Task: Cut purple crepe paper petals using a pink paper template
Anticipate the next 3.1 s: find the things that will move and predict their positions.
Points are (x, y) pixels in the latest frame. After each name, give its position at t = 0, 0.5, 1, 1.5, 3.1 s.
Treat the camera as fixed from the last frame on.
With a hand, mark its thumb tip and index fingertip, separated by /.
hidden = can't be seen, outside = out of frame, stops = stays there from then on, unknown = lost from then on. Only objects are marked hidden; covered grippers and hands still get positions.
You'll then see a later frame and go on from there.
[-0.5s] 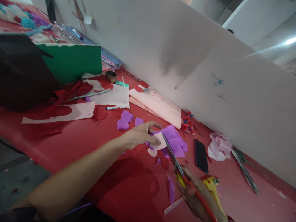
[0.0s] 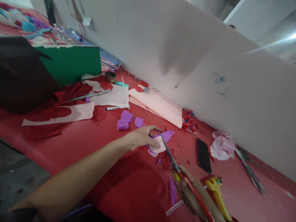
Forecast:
folded purple crepe paper sheet: (164, 138) (157, 142) stops
pink paper petal template: (159, 144) (155, 133) (163, 146) (165, 149) (155, 121)
scissors with yellow and red handles: hidden (176, 154) (182, 149) (179, 148) (167, 153)
purple crepe paper petal: hidden (152, 126) (166, 139) (171, 151) (160, 114)
left hand: (159, 147)/(163, 133) (157, 134)/(157, 124) (167, 145)/(166, 135) (168, 148)/(162, 149) (157, 118)/(152, 124)

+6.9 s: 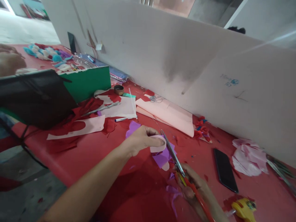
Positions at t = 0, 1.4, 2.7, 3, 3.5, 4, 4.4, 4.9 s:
pink paper petal template: (158, 144) (169, 151) hidden (198, 156) (198, 159) (179, 162) (129, 157) (108, 147)
scissors with yellow and red handles: (181, 172) (189, 169) stops
purple crepe paper petal: (160, 138) (170, 144) (138, 112) (137, 125) stops
left hand: (165, 143)/(162, 145) (174, 147)/(169, 148) (140, 117)/(141, 112) (132, 123)/(139, 120) (124, 118)/(132, 116) (177, 158)/(179, 157) (131, 154)/(131, 151) (140, 143)/(144, 138)
right hand: (179, 174)/(173, 172) (195, 173)/(193, 169) unknown

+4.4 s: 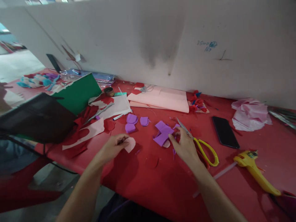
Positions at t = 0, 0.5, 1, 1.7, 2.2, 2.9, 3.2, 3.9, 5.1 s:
folded purple crepe paper sheet: (163, 133) (161, 133) (164, 133) (198, 139) (192, 143) (187, 145) (188, 142) (180, 152) (176, 149)
pink paper petal template: (129, 144) (111, 141) stops
red paper petal template: (152, 162) (152, 162) (152, 162) (152, 162) (154, 161) (162, 136) (158, 137) (165, 138) (163, 139)
left hand: (131, 142)/(131, 140) (137, 131)/(140, 126) (160, 127)/(160, 127) (136, 136)/(138, 135) (152, 164)/(151, 159) (164, 131)/(166, 131) (159, 131)/(160, 126) (163, 132)/(162, 132) (163, 133)/(161, 133)
right hand: (170, 134)/(174, 128) (168, 133)/(169, 127) (167, 132)/(172, 121) (193, 128)/(196, 126) (186, 130)/(187, 128) (178, 134)/(177, 131) (181, 133)/(180, 130) (169, 139)/(166, 133) (168, 138)/(165, 134)

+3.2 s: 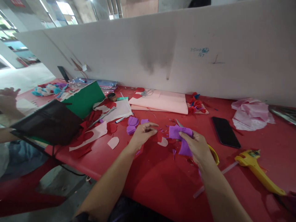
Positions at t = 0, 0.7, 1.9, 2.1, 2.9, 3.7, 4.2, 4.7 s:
folded purple crepe paper sheet: (182, 138) (174, 147) (170, 145) (170, 144) (175, 140) (172, 141) (170, 141) (165, 135)
red paper petal template: (157, 136) (162, 137) (162, 138) (161, 138) (165, 133) (164, 134) (164, 134) (159, 131)
left hand: (157, 131)/(159, 126) (161, 132)/(161, 132) (161, 132)/(160, 133) (161, 132)/(160, 133) (155, 129)/(155, 124) (163, 131)/(160, 133) (161, 128)/(159, 130) (163, 131)/(162, 133)
right hand: (178, 132)/(178, 129) (167, 138)/(164, 133) (166, 137)/(164, 134) (166, 136)/(164, 134) (171, 134)/(170, 134) (169, 135)/(168, 131) (167, 135)/(168, 134) (174, 138)/(173, 135)

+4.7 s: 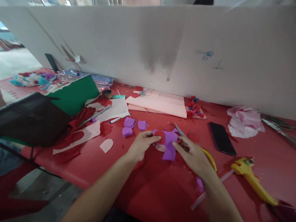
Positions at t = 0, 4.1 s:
folded purple crepe paper sheet: (169, 145) (165, 125)
red paper petal template: (160, 137) (164, 133)
left hand: (163, 137)/(163, 139) (168, 134)/(166, 134)
right hand: (174, 145)/(173, 141) (186, 153)/(187, 141)

